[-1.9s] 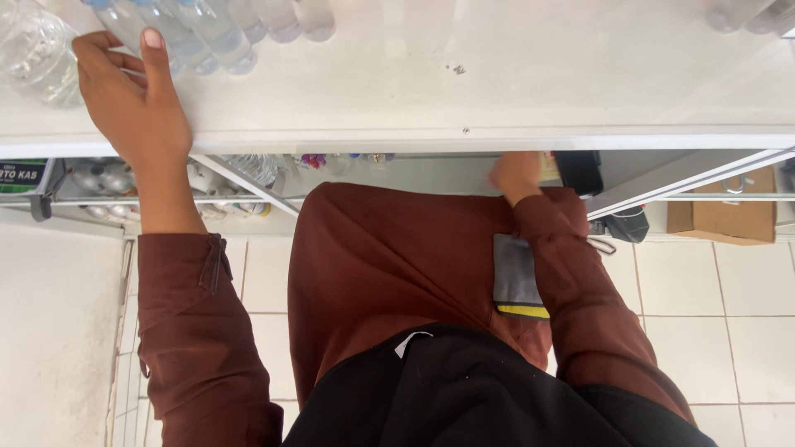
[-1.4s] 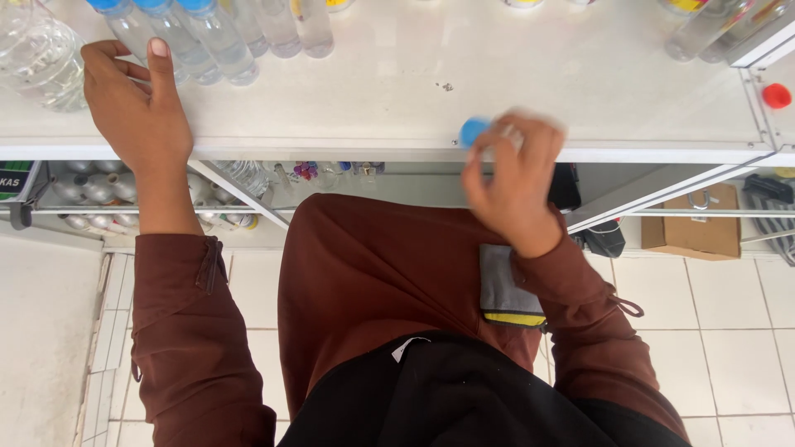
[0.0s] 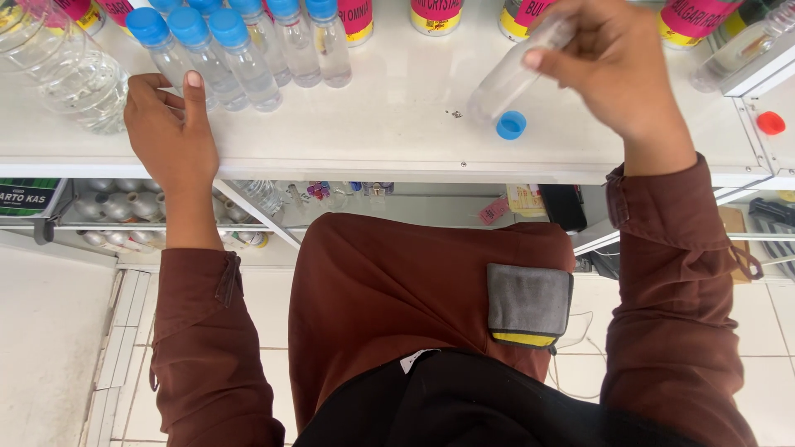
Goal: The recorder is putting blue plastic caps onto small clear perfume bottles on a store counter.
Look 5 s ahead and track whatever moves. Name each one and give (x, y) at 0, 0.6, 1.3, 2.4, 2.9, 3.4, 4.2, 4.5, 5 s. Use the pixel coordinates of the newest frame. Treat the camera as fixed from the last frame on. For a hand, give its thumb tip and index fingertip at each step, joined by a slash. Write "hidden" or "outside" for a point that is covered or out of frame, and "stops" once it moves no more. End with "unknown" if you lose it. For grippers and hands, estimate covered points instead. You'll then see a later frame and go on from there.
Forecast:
blue plastic cap: (511, 125) (511, 125) (578, 33) (533, 59) (532, 65) (527, 63) (530, 63) (530, 63) (516, 63)
small clear perfume bottle: (517, 75) (519, 96) (519, 96) (513, 99) (513, 103) (509, 101) (508, 106) (508, 107) (502, 102)
right hand: (534, 50)/(547, 29) (521, 121)/(544, 43) (562, 56)/(588, 23) (544, 27)/(523, 22) (540, 34)/(529, 34) (555, 45)/(517, 45) (519, 53)/(542, 46) (511, 68)/(535, 44) (491, 138)/(505, 97)

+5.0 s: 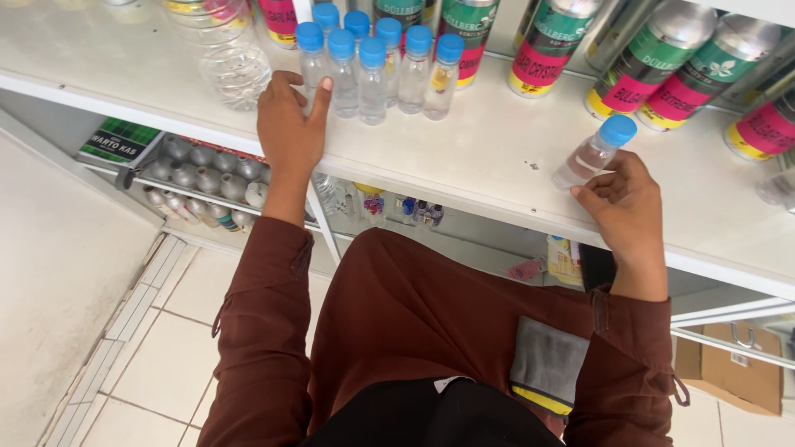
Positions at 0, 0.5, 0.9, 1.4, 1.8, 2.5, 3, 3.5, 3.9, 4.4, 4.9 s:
blue plastic cap: (617, 130) (456, 80) (418, 68) (400, 59) stops
small clear perfume bottle: (586, 161) (447, 117) (414, 105) (399, 99) stops
blue plastic cap: hidden hidden hidden hidden hidden hidden hidden (494, 231) (634, 188) (621, 173) (620, 175)
small clear perfume bottle: (778, 186) (778, 186) (778, 186) (778, 186) (778, 186) (778, 186) (778, 186) (778, 186) (778, 186) (778, 186) outside
right hand: (568, 191)/(590, 158) (443, 149)/(460, 117) (421, 156)/(427, 135) (419, 157)/(414, 125) (423, 152)/(444, 128) (481, 248)/(482, 245) (553, 249)/(563, 238) (495, 234)/(501, 223) (622, 201)/(637, 194) (611, 172)/(647, 140) outside

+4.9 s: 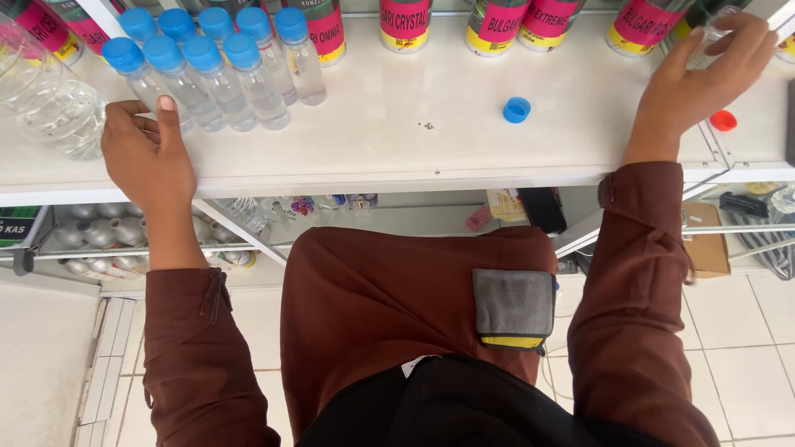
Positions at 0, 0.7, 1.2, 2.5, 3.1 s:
blue plastic cap: (517, 110) (517, 110) (517, 110) (549, 54) (507, 48)
small clear perfume bottle: (706, 45) (691, 57) (564, 62) (482, 94) (482, 94)
right hand: (708, 26)/(722, 23) (688, 49)/(713, 36) (587, 53)/(631, 25) (540, 48)/(546, 32) (495, 56)/(523, 48)

